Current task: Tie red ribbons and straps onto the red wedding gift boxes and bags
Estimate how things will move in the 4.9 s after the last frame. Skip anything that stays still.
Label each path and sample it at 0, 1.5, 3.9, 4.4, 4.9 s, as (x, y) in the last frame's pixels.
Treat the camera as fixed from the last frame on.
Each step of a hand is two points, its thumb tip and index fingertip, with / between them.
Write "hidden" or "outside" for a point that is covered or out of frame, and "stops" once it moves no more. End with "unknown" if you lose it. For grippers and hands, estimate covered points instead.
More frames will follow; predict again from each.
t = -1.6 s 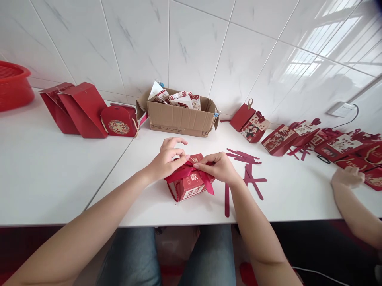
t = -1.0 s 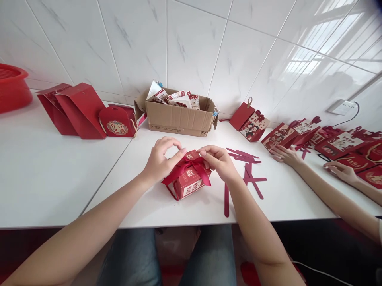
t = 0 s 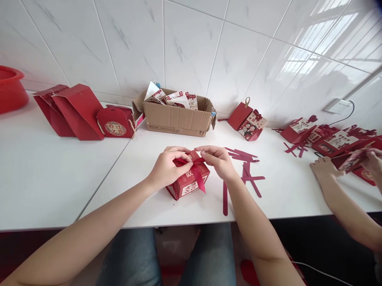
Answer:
red gift box with ribbon bow: (188, 176) (278, 160) (281, 161) stops
left hand: (190, 164)/(192, 164) (150, 124)/(145, 101) unknown
right hand: (200, 153)/(195, 151) (274, 154)/(309, 156) (227, 130)/(226, 124) (210, 144)/(207, 141) (211, 143)/(207, 141)

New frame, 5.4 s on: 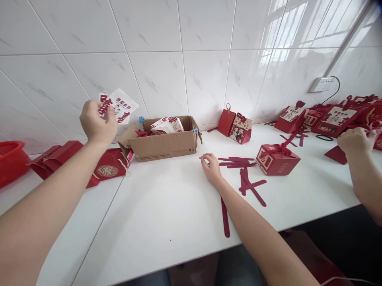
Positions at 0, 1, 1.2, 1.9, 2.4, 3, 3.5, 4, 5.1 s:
bunch of white and red printed cards: (118, 107) (190, 171) (185, 173) (190, 165) (192, 161) (181, 162) (182, 162) (186, 161) (198, 161)
left hand: (117, 111)/(109, 109) (185, 169)/(184, 163) (177, 164)/(184, 165) (160, 134)/(159, 124) (161, 134)/(162, 137) (166, 154)/(167, 157) (162, 153)/(164, 157) (176, 156)/(174, 160) (163, 154)/(160, 159)
right hand: (202, 159)/(199, 160) (210, 154)/(205, 151) (189, 181)/(186, 171) (193, 163)/(192, 161) (197, 160)/(196, 158) (189, 167)/(190, 159) (189, 169)/(192, 159) (193, 168)/(194, 159) (206, 163)/(207, 156)

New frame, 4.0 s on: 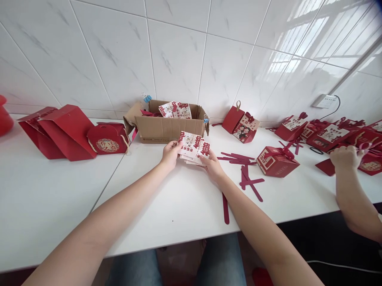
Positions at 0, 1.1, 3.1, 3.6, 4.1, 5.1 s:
bunch of white and red printed cards: (194, 148) (204, 150) (206, 147) (199, 153) (199, 152) (188, 157)
left hand: (184, 141)/(180, 145) (169, 138)/(166, 142) (186, 97)/(179, 93) (193, 124)/(188, 121) (178, 106)/(171, 100) (182, 152)/(179, 148)
right hand: (200, 155)/(201, 147) (211, 154)/(213, 147) (208, 147)/(209, 142) (203, 149)/(205, 146) (203, 148)/(203, 145) (201, 153)/(198, 151)

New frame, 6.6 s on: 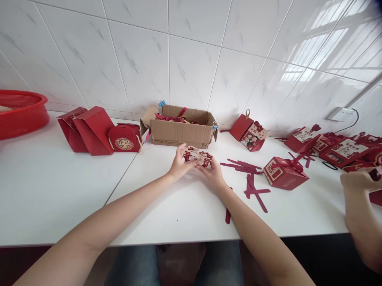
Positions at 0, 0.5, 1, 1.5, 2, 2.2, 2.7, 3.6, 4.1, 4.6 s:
bunch of white and red printed cards: (198, 157) (197, 159) (199, 158) (202, 163) (200, 164) (200, 164) (202, 164) (224, 143) (242, 143) (193, 167)
left hand: (200, 162)/(191, 147) (194, 168)/(193, 152) (196, 167)/(197, 156) (203, 168)/(200, 156) (199, 154)/(198, 161) (199, 152)/(198, 155) (205, 161)/(199, 159) (184, 141)/(183, 138) (184, 152)/(184, 151) (181, 157)/(186, 156)
right hand: (198, 166)/(200, 155) (202, 169)/(202, 158) (200, 159)/(205, 150) (211, 152)/(211, 149) (205, 156)/(204, 155) (204, 155)/(204, 160) (209, 156)/(210, 159) (226, 148)/(227, 143) (244, 147)/(244, 145) (198, 168)/(200, 169)

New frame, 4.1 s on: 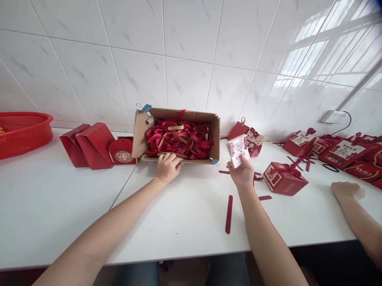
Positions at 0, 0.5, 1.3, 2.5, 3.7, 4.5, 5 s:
bunch of white and red printed cards: (238, 150) (191, 176) (196, 176) (195, 173) (199, 170) (207, 152) (204, 131)
open brown cardboard box: (178, 137) (180, 141) (189, 139) (189, 140) (189, 139) (176, 141) (178, 141)
bunch of red ribbons: (178, 139) (178, 139) (186, 144) (182, 138) (177, 127) stops
left hand: (182, 161)/(183, 161) (180, 167)/(185, 166) (183, 149)/(192, 144) (184, 123)/(190, 117) (174, 159)/(178, 156) (178, 166)/(181, 159) (180, 164)/(180, 157)
right hand: (240, 155)/(240, 153) (197, 178)/(199, 178) (203, 178)/(202, 180) (204, 175)/(202, 174) (208, 172)/(210, 174) (209, 155)/(210, 155) (223, 144)/(219, 142)

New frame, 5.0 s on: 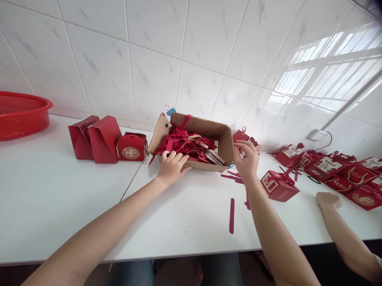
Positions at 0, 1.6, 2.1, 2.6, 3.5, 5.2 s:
open brown cardboard box: (193, 142) (185, 137) stops
red paper gift bag: (105, 140) (105, 140) (92, 142) (115, 171) (185, 161) (216, 174)
red paper gift bag: (82, 138) (82, 138) (64, 128) (139, 152) (161, 139) (161, 139)
left hand: (189, 164)/(189, 157) (122, 128)/(92, 112) (95, 128)/(68, 130) (103, 157)/(97, 156) (180, 158)/(177, 156) (211, 132)/(211, 131)
right hand: (234, 150)/(230, 147) (222, 176)/(222, 177) (221, 177)/(220, 177) (217, 177)/(216, 177) (215, 171)/(217, 161) (226, 166)/(225, 167)

